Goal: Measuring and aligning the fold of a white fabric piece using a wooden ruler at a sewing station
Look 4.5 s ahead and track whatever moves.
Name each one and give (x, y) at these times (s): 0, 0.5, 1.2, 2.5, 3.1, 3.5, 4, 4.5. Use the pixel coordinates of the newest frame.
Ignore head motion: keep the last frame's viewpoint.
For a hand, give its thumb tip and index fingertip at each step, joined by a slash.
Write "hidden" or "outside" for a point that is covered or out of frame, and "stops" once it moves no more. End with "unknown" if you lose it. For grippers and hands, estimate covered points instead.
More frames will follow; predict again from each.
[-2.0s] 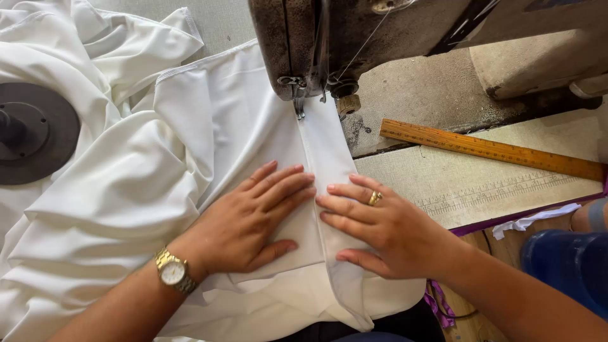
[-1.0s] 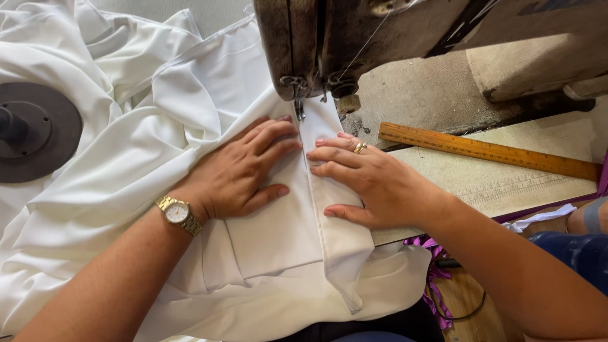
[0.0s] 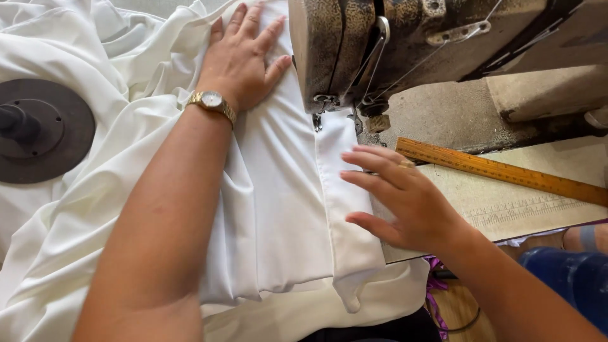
white fabric piece: (233, 176) (198, 192) (209, 178) (212, 188) (212, 199) (212, 192) stops
wooden ruler: (508, 172) (508, 172) (508, 172) (508, 172) (513, 176) (468, 189) (448, 194) (450, 195)
left hand: (292, 55)/(283, 16) (300, 224)/(273, 170) (304, 235)/(266, 179) (338, 188)/(312, 139) (388, 303)/(396, 240) (387, 323)/(383, 252) (391, 329)/(383, 258) (392, 325)/(398, 256)
right hand: (346, 217)/(343, 177) (357, 311)/(349, 272) (393, 331)/(377, 314) (497, 191)/(501, 172) (498, 179)/(495, 155) (459, 198)/(448, 182) (437, 203)/(420, 193) (436, 203)/(420, 194)

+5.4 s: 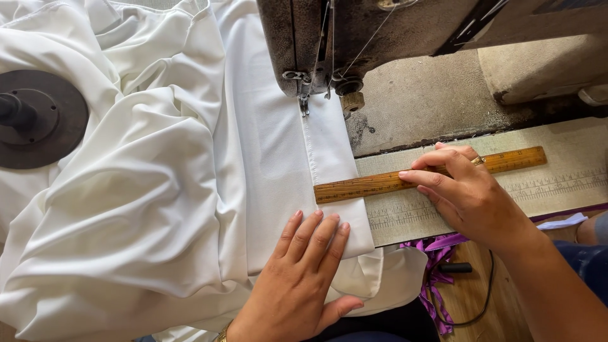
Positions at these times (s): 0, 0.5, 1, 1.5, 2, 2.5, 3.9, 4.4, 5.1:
white fabric piece: (199, 171) (200, 170) (199, 171) (196, 171) (196, 170) (195, 168) (187, 173) (183, 180) (177, 193)
wooden ruler: (431, 176) (433, 175) (434, 175) (498, 150) stops
left hand: (366, 303)/(348, 227) (365, 301)/(348, 226) (362, 297)/(347, 227) (361, 299)/(348, 228) (314, 268)/(322, 224) (303, 277)/(321, 221) (279, 243)/(262, 180) (275, 242)/(260, 182) (274, 241)/(257, 184)
right hand: (422, 185)/(403, 176) (425, 184)/(403, 176) (426, 183)/(403, 178) (488, 154)/(474, 137) (345, 268)/(328, 247) (340, 266)/(326, 248) (352, 319)/(340, 308) (360, 341)/(333, 320) outside

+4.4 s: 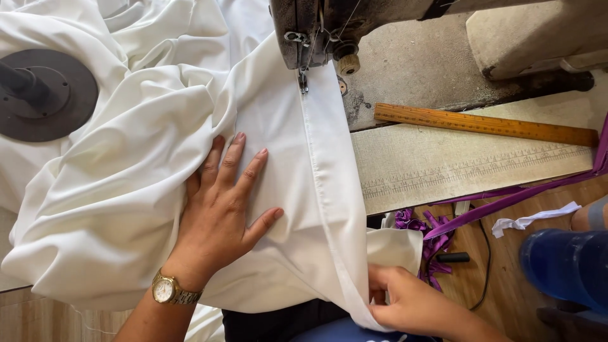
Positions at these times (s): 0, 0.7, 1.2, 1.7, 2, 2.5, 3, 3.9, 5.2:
white fabric piece: (190, 152) (185, 161) (182, 161) (199, 154) (233, 155) (199, 135) (206, 146) (209, 145) (204, 139)
wooden ruler: (486, 124) (486, 124) (486, 124) (486, 124) (486, 124) (490, 135) (474, 127) (432, 150) (483, 121)
left hand: (279, 211)/(263, 152) (277, 209)/(261, 154) (276, 211)/(259, 156) (282, 155)/(289, 124) (284, 31)/(292, 19) (258, 78)/(256, 52) (385, 260)/(382, 201) (381, 263)/(382, 205) (314, 241)/(326, 190)
right hand: (361, 308)/(335, 290) outside/(330, 326) (346, 245)/(344, 230) (370, 270)/(370, 254) (459, 168)/(460, 163) (475, 141)/(469, 118) (474, 138)/(459, 110) (430, 159)/(401, 153) (350, 224)/(328, 209)

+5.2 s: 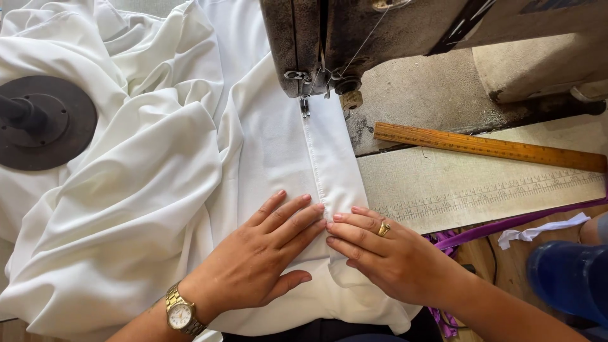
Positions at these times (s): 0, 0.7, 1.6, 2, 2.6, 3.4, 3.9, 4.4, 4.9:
white fabric piece: (199, 171) (202, 164) (210, 197) (183, 180) (193, 197) (191, 186) (246, 163) (242, 186) (204, 176)
left hand: (313, 275)/(325, 221) (300, 225)/(317, 176) (267, 130)/(252, 81) (280, 229)/(246, 168) (314, 281)/(289, 284) (258, 204)/(273, 190) (285, 34)/outside (250, 97)/(249, 45) (315, 214)/(284, 161)
right hand: (350, 257)/(327, 241) (334, 217)/(317, 199) (339, 288)/(336, 270) (361, 306)/(346, 278) outside (354, 270)/(353, 242) (354, 297)/(346, 277) (362, 333)/(347, 318) (375, 320)/(372, 296)

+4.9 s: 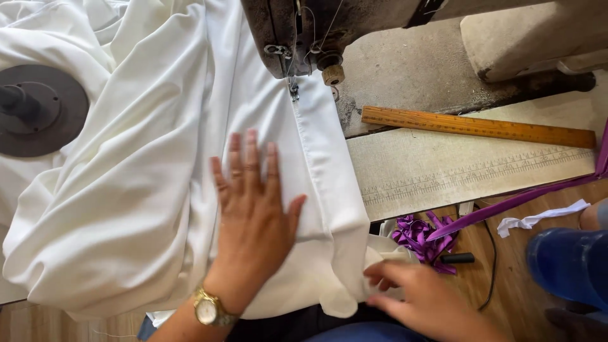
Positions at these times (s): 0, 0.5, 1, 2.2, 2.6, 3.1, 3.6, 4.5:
wooden ruler: (479, 126) (479, 126) (479, 126) (479, 126) (478, 124) (431, 164) stops
left hand: (304, 196)/(272, 144) (337, 260)/(329, 266) (337, 265)/(342, 264) (382, 253)/(373, 181) (378, 295)/(375, 231) (373, 294)/(376, 235) (374, 277)/(349, 210) (341, 251)/(316, 196)
right hand: (368, 301)/(365, 279) (438, 202)/(437, 201) (365, 273)/(358, 238) (481, 139)/(485, 127) (477, 131)/(474, 104) (438, 175)/(415, 158) (435, 174)/(408, 163) (430, 169)/(409, 159)

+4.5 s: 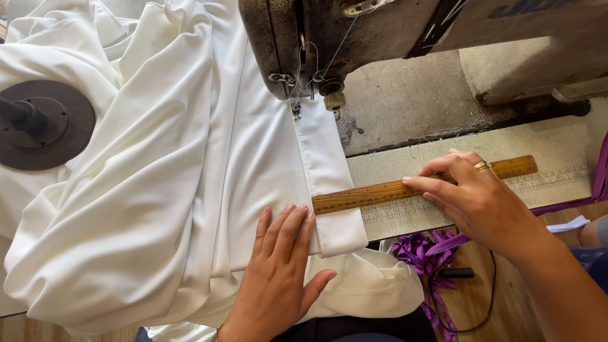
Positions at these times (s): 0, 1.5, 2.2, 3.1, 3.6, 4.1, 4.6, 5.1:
white fabric piece: (195, 171) (195, 169) (196, 167) (190, 167) (192, 162) (192, 160) (211, 173) (227, 163)
wooden ruler: (426, 185) (427, 189) (446, 174) (472, 155) stops
left hand: (337, 270)/(313, 215) (337, 277)/(325, 227) (337, 276)/(316, 226) (302, 288)/(315, 224) (291, 240)/(305, 180) (287, 217)/(300, 159) (263, 80)/(269, 56) (250, 31)/(260, 15)
right hand: (426, 190)/(405, 180) (426, 197)/(404, 187) (445, 184)/(432, 160) (340, 253)/(318, 241) (324, 210)/(308, 200) (320, 191)/(303, 177) (346, 251)/(333, 230) (352, 299)/(349, 276)

